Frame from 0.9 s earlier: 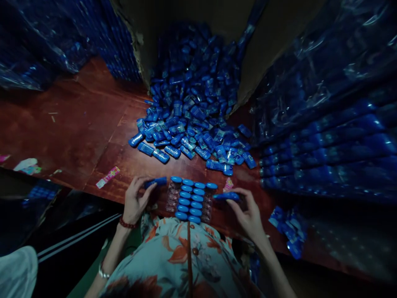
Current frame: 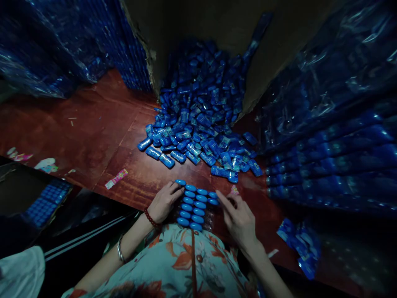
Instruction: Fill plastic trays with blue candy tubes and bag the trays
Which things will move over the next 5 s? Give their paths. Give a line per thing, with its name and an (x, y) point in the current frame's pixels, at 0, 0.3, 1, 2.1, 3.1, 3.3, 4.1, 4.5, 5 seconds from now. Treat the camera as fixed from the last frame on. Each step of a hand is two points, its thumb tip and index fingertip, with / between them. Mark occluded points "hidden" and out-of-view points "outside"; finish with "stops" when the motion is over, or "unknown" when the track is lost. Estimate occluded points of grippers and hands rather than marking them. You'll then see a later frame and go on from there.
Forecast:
blue candy tube: (167, 161) (167, 163) (160, 194) (176, 194) stops
blue candy tube: (220, 172) (217, 169) (216, 209) (212, 206) stops
blue candy tube: (154, 153) (154, 153) (154, 153) (154, 153) (169, 203) (172, 202) (176, 197) (175, 198) (180, 193)
blue candy tube: hidden hidden hidden hidden (228, 218) (215, 214) (211, 215) (212, 213) (215, 212)
left hand: (180, 196)/(188, 192) (170, 168)/(171, 160) (155, 198)/(158, 193) (156, 164)/(153, 157) (165, 206)/(168, 202) (165, 207)/(174, 199) (168, 207)/(179, 203) (168, 208)/(176, 206) (174, 200)/(180, 194)
right hand: (225, 202)/(216, 190) (222, 173)/(214, 165) (225, 219)/(217, 210) (212, 187)/(208, 183) (234, 218)/(231, 212) (223, 220)/(216, 209) (217, 223)/(209, 210) (221, 222)/(217, 209) (238, 180)/(244, 176)

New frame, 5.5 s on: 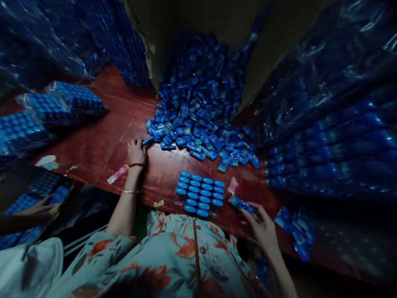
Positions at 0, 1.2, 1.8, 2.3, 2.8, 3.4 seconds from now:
blue candy tube: (147, 142) (179, 196) stops
blue candy tube: (241, 204) (217, 210) (216, 208) stops
blue candy tube: hidden hidden hidden hidden (160, 145) (158, 188)
blue candy tube: hidden hidden hidden (227, 169) (225, 173) (229, 219)
left hand: (146, 144)/(145, 141) (173, 200)/(181, 195) unknown
right hand: (245, 210)/(247, 206) (228, 221)/(215, 208) unknown

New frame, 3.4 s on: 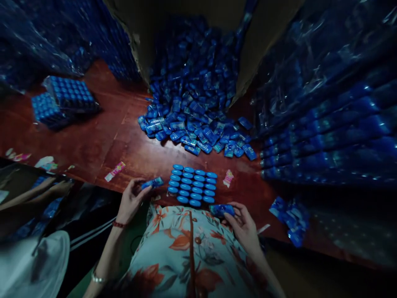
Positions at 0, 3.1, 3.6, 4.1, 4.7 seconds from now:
clear plastic tray of blue candy tubes: (192, 186) (116, 138) (127, 115) (137, 93) (137, 93)
left hand: (151, 185)/(147, 181) (97, 141)/(85, 152) unknown

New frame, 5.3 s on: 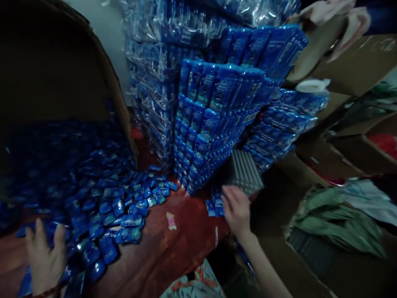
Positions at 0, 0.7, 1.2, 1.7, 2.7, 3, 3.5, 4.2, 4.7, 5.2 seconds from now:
clear plastic tray: hidden (247, 192) (244, 193) (232, 206) (133, 281) outside stops
blue candy tube: hidden hidden hidden hidden hidden hidden (84, 270) outside outside outside
blue candy tube: hidden hidden hidden hidden hidden hidden (124, 246) (147, 240) (136, 250) (115, 268)
right hand: (223, 199)/(220, 189) (243, 195)/(248, 184) (243, 193)/(250, 188) (240, 211)/(239, 210) (165, 242)/(166, 235) (131, 240)/(125, 234) (142, 241)/(139, 226) (160, 226)/(162, 212) (158, 238)/(160, 229) (156, 251)/(138, 257)

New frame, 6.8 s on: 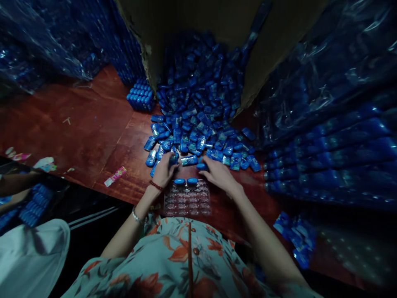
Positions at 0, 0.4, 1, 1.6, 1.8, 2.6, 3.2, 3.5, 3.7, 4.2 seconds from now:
blue candy tube: (179, 181) (179, 181) (179, 181) (179, 181) (179, 181) (179, 181) (175, 171) (176, 178) (178, 179) (180, 179)
blue candy tube: (174, 158) (172, 195) hidden hidden hidden (178, 183) stops
blue candy tube: (202, 166) (203, 193) (194, 191) (193, 191) (192, 190) (189, 183) stops
left hand: (176, 164)/(174, 155) (173, 198)/(168, 181) (177, 197)/(186, 190) (186, 193)/(190, 191) (187, 191)/(188, 192) (168, 166)/(168, 159) (179, 175)/(179, 170) (172, 183)/(180, 178) (173, 187)/(181, 181) (176, 185)/(185, 179)
right hand: (203, 172)/(201, 164) (210, 198)/(208, 193) (199, 197)/(191, 191) (199, 197)/(193, 188) (203, 197)/(192, 189) (219, 174)/(224, 164) (203, 196)/(203, 181) (205, 197)/(204, 183) (205, 199)/(203, 186) (205, 199)/(203, 186)

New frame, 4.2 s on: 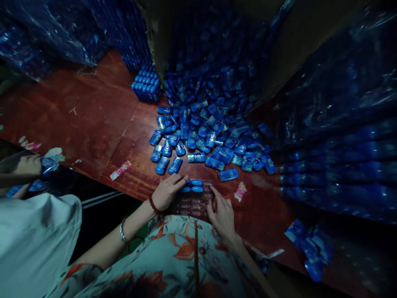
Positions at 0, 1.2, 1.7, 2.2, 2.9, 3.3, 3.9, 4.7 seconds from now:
blue candy tube: (175, 166) (169, 173) (186, 191) (184, 191) stops
blue candy tube: (228, 175) (228, 184) (225, 204) (200, 198) (201, 194) stops
blue candy tube: (162, 166) (162, 166) (162, 166) (162, 166) (158, 165) (155, 183) (183, 202) (158, 172)
blue candy tube: hidden hidden (214, 165) (214, 165) (210, 163) (234, 177) (204, 201) (203, 201)
left hand: (181, 184)/(191, 178) (167, 175)/(168, 169) (178, 197)/(188, 192) (188, 199)/(190, 199) (164, 168)/(155, 163) (156, 185)/(153, 179) (180, 203)/(185, 199) (166, 184)/(161, 172)
right hand: (212, 200)/(210, 186) (226, 186)/(231, 179) (227, 207)/(226, 198) (204, 204)/(195, 202) (213, 168)/(209, 161) (226, 179)/(229, 174) (217, 209)/(204, 199) (210, 206)/(201, 200)

